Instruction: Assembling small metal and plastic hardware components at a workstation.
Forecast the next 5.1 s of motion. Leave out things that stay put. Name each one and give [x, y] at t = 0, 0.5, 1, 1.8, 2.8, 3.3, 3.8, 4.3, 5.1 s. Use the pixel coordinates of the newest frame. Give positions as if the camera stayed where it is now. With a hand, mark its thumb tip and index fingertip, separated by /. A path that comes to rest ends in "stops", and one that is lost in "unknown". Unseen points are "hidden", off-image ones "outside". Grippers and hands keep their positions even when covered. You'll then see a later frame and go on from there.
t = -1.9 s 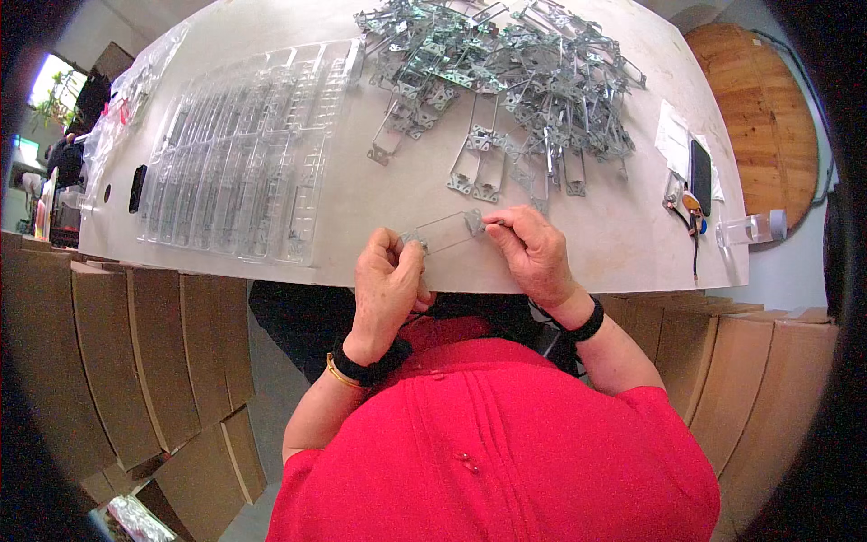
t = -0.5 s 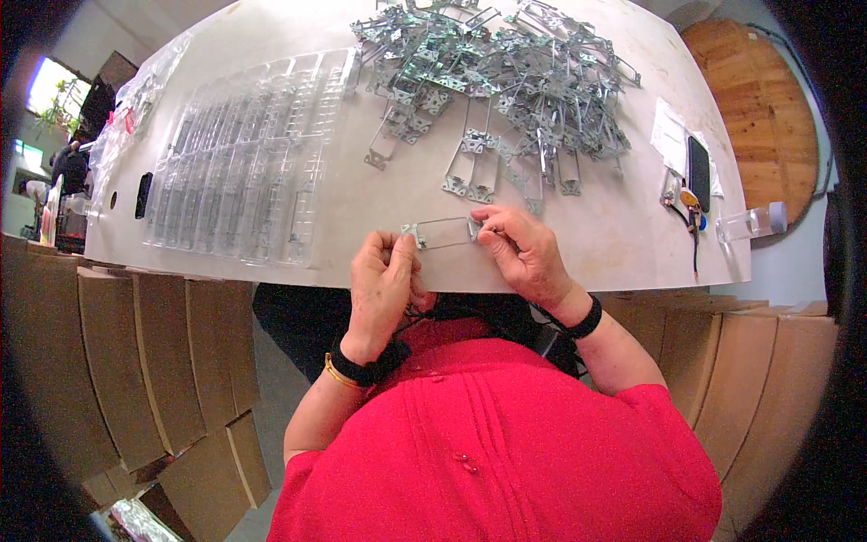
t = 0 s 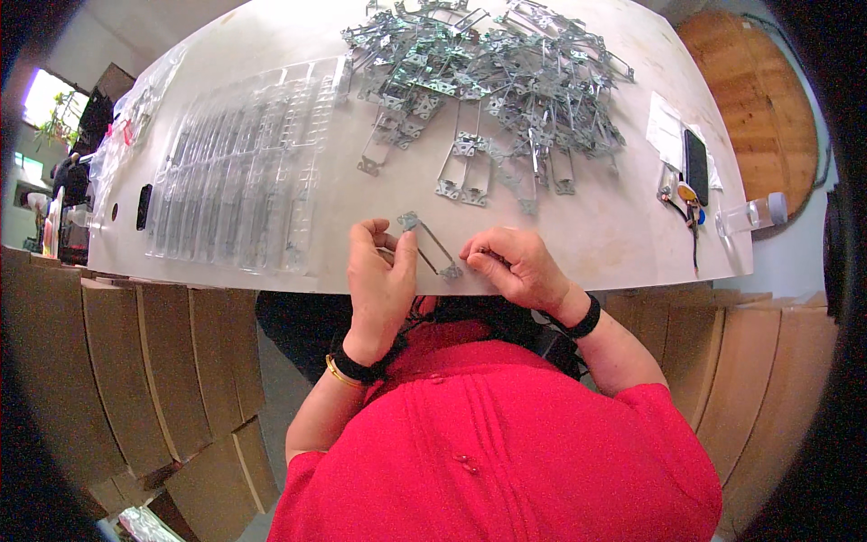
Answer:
metal frame bracket: [429, 247] [431, 245] [428, 249] [430, 246] [447, 265] stops
thin dark metal tool: [488, 253] [483, 241] [486, 237] stops
left hand: [406, 233]/[390, 225] [421, 244]/[418, 233] [416, 255]/[414, 238] [432, 270]/[417, 232] [454, 280]/[445, 247] stops
right hand: [473, 259]/[473, 256] [477, 244]/[474, 233] [476, 246]/[469, 229] [486, 235]/[486, 224] [486, 235]/[483, 223] [486, 239]/[483, 229] stops

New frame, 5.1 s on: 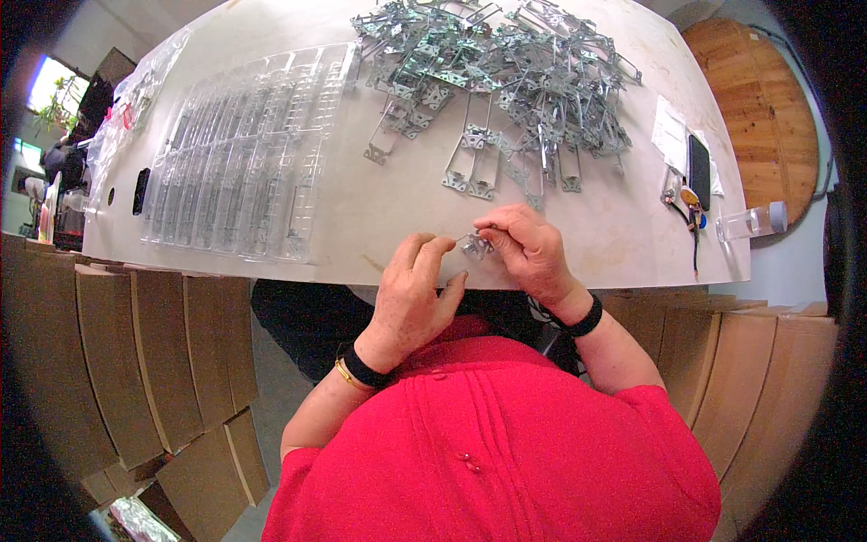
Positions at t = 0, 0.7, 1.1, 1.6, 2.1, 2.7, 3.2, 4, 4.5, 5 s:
metal frame bracket: [445, 258] [441, 256] [442, 256] [440, 256] [440, 256] [440, 256] [440, 256] [457, 239] [471, 241] [454, 228]
thin dark metal tool: [493, 229] [496, 230] [495, 231] [493, 235] [492, 234] [490, 235] [489, 236] [503, 226] [508, 223] [513, 216]
right hand: [485, 234]/[486, 225] [488, 234]/[490, 226] [484, 237]/[487, 228] [485, 238]/[484, 230] [481, 239]/[486, 233] [481, 239]/[483, 232] [478, 241]/[484, 234] [488, 227]/[495, 221] [493, 222]/[499, 217] [504, 214]/[507, 212]

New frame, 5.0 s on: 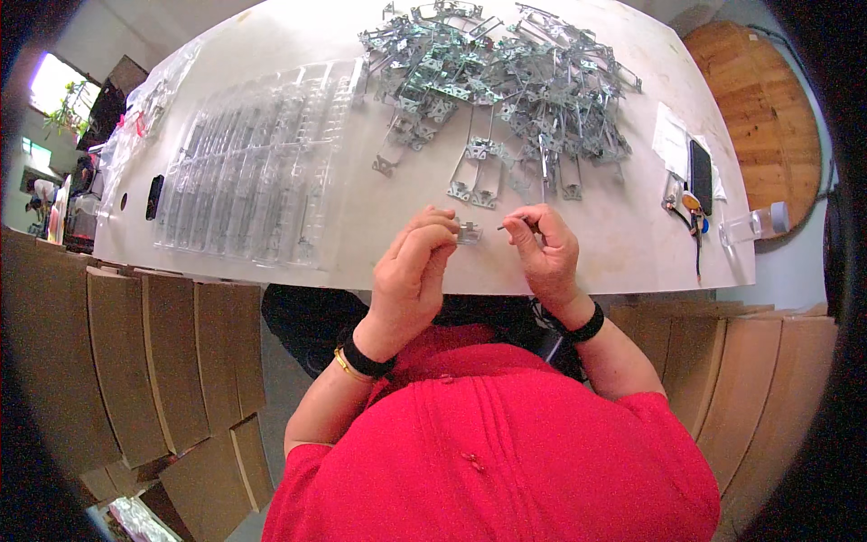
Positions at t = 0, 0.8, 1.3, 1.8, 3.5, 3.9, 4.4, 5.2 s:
metal frame bracket: [458, 234] [434, 231] [441, 234] [461, 254] [451, 258] stops
left hand: [450, 241]/[453, 239] [423, 247]/[410, 222] [429, 258]/[423, 233] [455, 292]/[449, 260] [432, 250]/[426, 250] stops
right hand: [507, 222]/[511, 220] [506, 221]/[507, 216] [502, 223]/[500, 213] [499, 227]/[499, 219] [490, 237]/[492, 231] unknown

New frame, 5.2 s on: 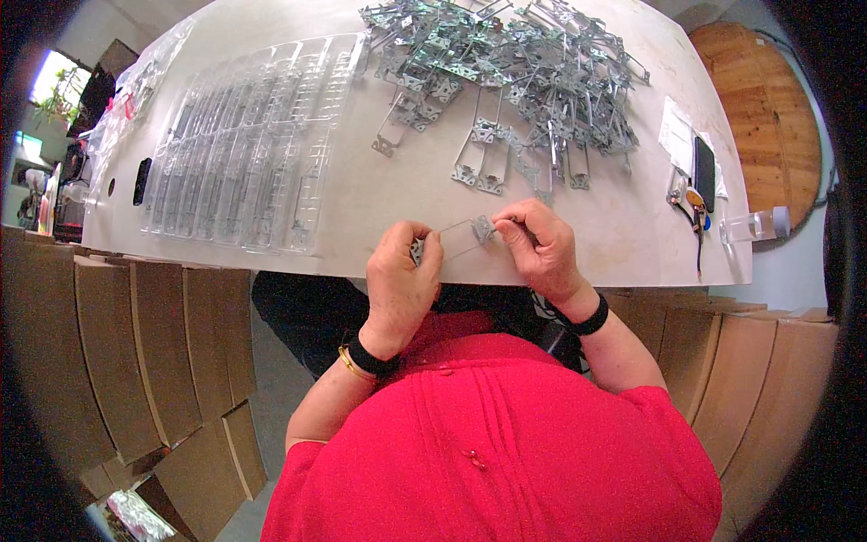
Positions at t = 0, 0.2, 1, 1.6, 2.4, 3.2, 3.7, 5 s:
left hand: [432, 234]/[425, 234] [432, 234]/[424, 235] [431, 233]/[424, 235] [431, 233]/[424, 235] [431, 232]/[423, 235] [431, 233]/[423, 235] [431, 233]/[424, 235] [411, 262]/[408, 254]

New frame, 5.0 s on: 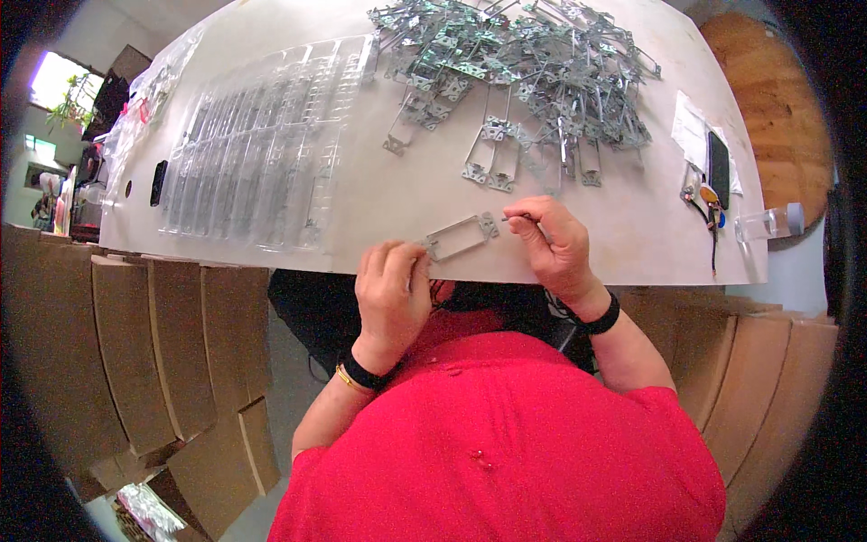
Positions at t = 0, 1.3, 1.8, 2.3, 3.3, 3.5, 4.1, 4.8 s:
metal frame bracket: [459, 237] hidden [106, 165] [178, 120] [201, 118] [204, 116] [211, 117] hidden
thin dark metal tool: [519, 217] [530, 209] [532, 210] [539, 214] [537, 220] [537, 219] [534, 220] [518, 219]
left hand: [423, 260]/[419, 251] [384, 233]/[378, 230] [101, 185]/[106, 187] [170, 134]/[173, 137] [204, 137]/[208, 139] [208, 137]/[211, 141] [210, 137]/[215, 130] [353, 198]/[353, 182]
right hand: [514, 221]/[512, 212] [524, 209]/[522, 207] [531, 208]/[527, 208] [535, 217]/[534, 217] [531, 218]/[529, 220] [531, 219]/[529, 220] [531, 222]/[529, 222] [508, 225]/[506, 217]

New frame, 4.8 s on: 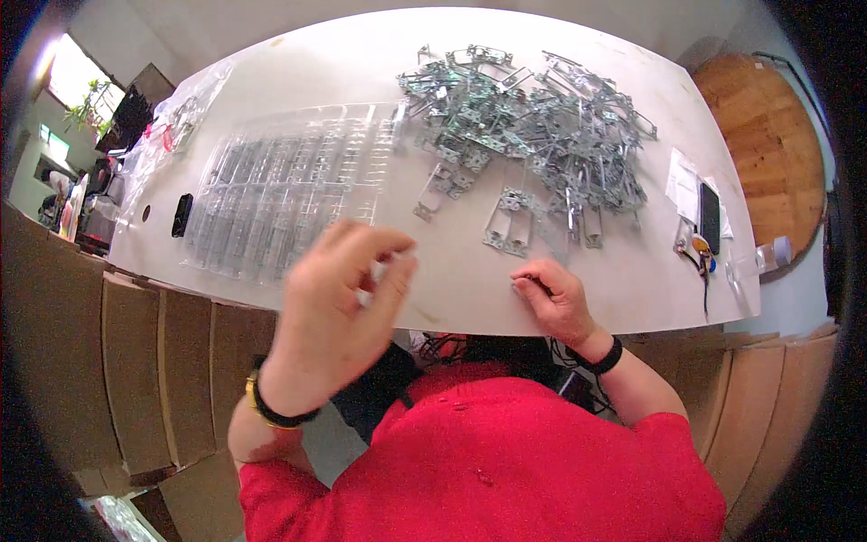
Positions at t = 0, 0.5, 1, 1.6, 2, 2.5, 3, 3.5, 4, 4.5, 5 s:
thin dark metal tool: [530, 279] [580, 299] [591, 302] [588, 302] [589, 298] stops
metal frame bracket: [435, 191] [435, 191] [429, 197] [448, 202] [461, 265] [483, 250] [483, 260] [470, 280] [472, 284] [475, 270] [472, 256]
left hand: [403, 262]/[402, 248] [491, 252]/[481, 235] [422, 216]/[403, 194] [436, 222]/[430, 216] [448, 290]/[441, 276] [480, 259]/[471, 227] [474, 254]/[473, 239] [444, 250]/[442, 255] [463, 248]/[451, 241] [448, 273]/[437, 276] [452, 267]/[426, 248]
right hand: [520, 284]/[519, 277] [570, 303]/[568, 298] [584, 303]/[582, 299] [583, 304]/[581, 300] [585, 301]/[581, 296] stops

